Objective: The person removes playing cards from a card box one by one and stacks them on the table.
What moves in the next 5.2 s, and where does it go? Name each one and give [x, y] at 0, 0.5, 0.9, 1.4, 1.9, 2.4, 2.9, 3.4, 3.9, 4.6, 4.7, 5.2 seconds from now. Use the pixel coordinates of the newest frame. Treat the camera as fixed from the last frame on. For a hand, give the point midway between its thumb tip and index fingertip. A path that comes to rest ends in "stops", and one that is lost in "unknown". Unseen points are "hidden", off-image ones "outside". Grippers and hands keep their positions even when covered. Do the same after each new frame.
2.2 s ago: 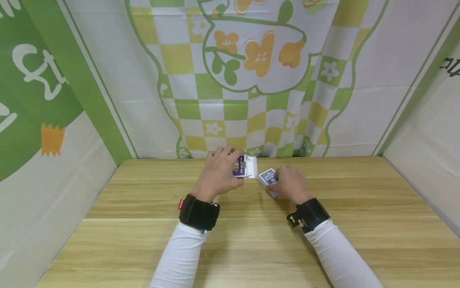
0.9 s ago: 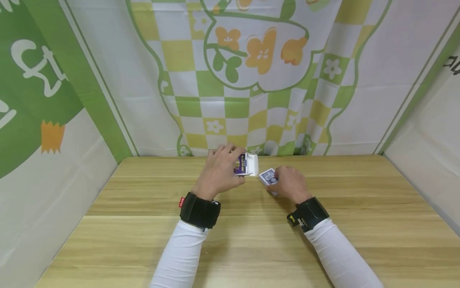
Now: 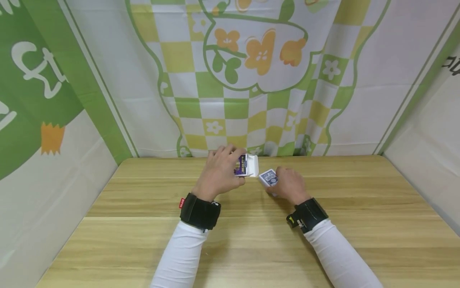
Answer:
right hand: [265, 184] [265, 178] [257, 161] [246, 165] [246, 168] [249, 167] [253, 165] [255, 165] [256, 165] [250, 167] [249, 169] [247, 173]

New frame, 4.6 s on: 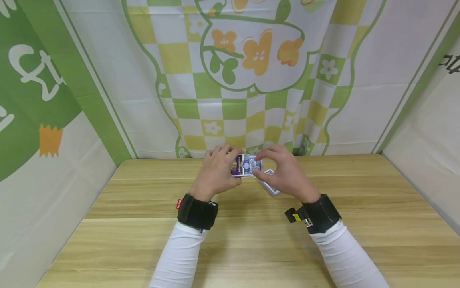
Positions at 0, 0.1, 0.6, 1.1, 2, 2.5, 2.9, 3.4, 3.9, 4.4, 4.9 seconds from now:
blue-backed playing card: [251, 165] [252, 166] [254, 168] [255, 169] [263, 168] [270, 163] [269, 165] [271, 168] [269, 174] stops
right hand: [248, 167] [247, 169] [246, 173] [246, 175] [257, 170] [264, 167] [264, 169] [265, 172] [262, 179] stops

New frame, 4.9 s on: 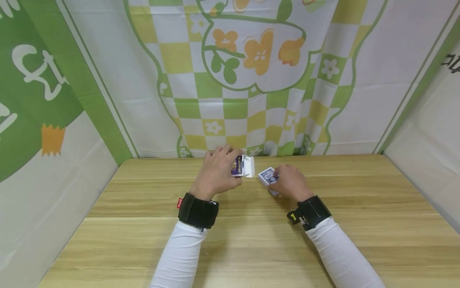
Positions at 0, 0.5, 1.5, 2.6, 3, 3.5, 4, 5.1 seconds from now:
right hand: [264, 181] [264, 182] [264, 183] [264, 183] [264, 183] [264, 182] [263, 179] [258, 165]

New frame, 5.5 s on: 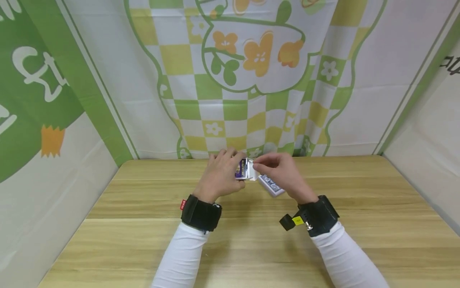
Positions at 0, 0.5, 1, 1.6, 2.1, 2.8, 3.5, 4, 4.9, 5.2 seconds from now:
right hand: [248, 165] [245, 169] [244, 172] [246, 170] [251, 170] [254, 170] [252, 165] [247, 175] stops

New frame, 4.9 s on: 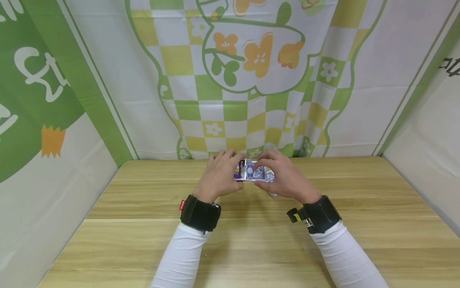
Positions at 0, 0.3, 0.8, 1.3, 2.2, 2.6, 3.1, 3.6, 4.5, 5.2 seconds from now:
blue-backed playing card: [254, 170] [255, 171] [255, 171] [256, 171] [256, 171] [257, 170] [259, 170] [264, 170] [273, 164] [272, 170]
right hand: [248, 176] [248, 177] [246, 177] [246, 177] [247, 177] [249, 176] [253, 176] [258, 174] [266, 169] [265, 174]

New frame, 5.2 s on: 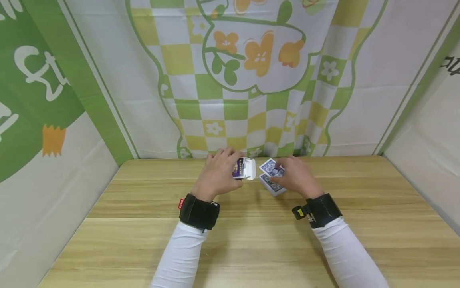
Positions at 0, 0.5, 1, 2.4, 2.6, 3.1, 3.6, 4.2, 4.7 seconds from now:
blue-backed playing card: [272, 169] [272, 172] [272, 174] [270, 178] stops
right hand: [265, 173] [265, 177] [264, 179] [264, 182] stops

